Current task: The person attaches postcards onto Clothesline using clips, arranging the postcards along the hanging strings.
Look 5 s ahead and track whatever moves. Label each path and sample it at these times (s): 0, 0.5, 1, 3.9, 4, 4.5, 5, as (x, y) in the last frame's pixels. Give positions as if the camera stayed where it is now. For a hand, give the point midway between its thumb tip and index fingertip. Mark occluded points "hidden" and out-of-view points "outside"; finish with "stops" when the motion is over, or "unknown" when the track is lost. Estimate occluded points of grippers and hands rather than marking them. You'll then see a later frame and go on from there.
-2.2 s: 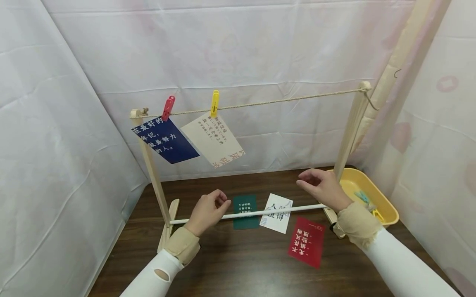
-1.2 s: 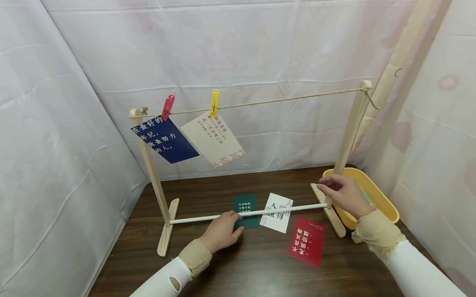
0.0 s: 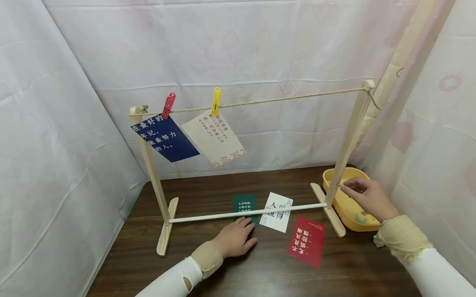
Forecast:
dark green postcard: (245, 210) (244, 214) (243, 223) (240, 241) stops
left hand: (254, 234) (250, 240) (240, 252) (237, 242) (238, 242) stops

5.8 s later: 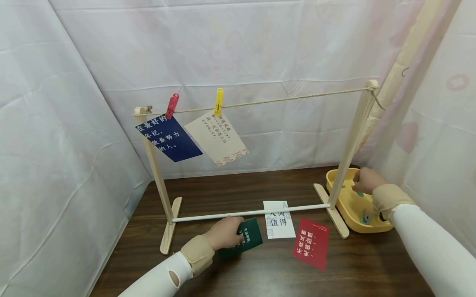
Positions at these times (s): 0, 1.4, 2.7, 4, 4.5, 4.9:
dark green postcard: (242, 238) (243, 216) (252, 200) (261, 179) (264, 171) (266, 166)
light blue clothespin: hidden (357, 177) (359, 174) (341, 168) (331, 164) (326, 157)
left hand: (244, 235) (242, 215) (246, 201) (255, 181) (257, 173) (258, 166)

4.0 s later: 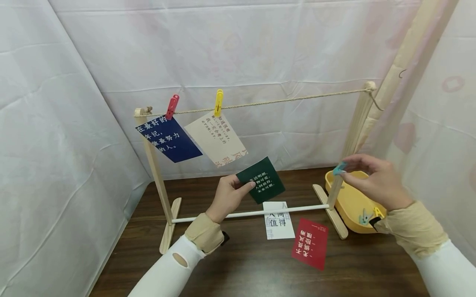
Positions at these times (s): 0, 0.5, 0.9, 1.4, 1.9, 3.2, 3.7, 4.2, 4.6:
dark green postcard: (260, 180) (263, 172) (265, 167) (266, 160) (267, 149) (263, 135) stops
light blue clothespin: (340, 168) (330, 164) (325, 158) (322, 152) (319, 144) (297, 109) (287, 100) (273, 97) (271, 97)
left hand: (255, 182) (256, 173) (258, 167) (259, 159) (260, 149) (254, 134) stops
right hand: (343, 171) (335, 167) (331, 162) (328, 155) (323, 144) (304, 109) (292, 99) (279, 89) (274, 85)

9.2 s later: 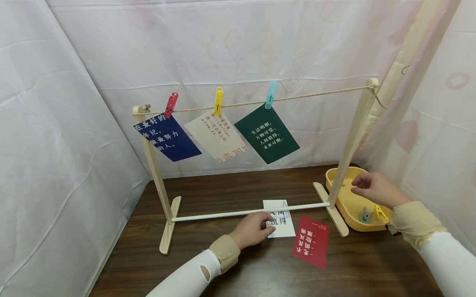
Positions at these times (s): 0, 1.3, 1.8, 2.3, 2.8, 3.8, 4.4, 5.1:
white postcard with black calligraphy: (278, 219) (279, 218) (276, 221) (274, 233) (268, 240) (264, 239) (259, 235) (255, 231)
left hand: (273, 227) (284, 238) (280, 241) (271, 250) (265, 248) (267, 241) (261, 230) (262, 224)
right hand: (353, 190) (367, 204) unknown

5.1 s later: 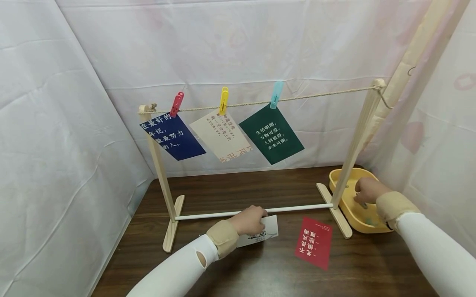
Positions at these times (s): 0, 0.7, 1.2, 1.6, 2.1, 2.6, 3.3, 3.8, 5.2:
white postcard with black calligraphy: (258, 231) (263, 217) (267, 211) (273, 206) (279, 198) (286, 194) (292, 181) (296, 166) (302, 143)
gray clothespin: hidden (358, 190) (356, 184) (357, 181) (359, 176) (359, 174) (353, 169) (348, 162) (352, 139)
left hand: (265, 224) (266, 213) (267, 205) (270, 203) (273, 198) (279, 193) (284, 179) (289, 164) (296, 141)

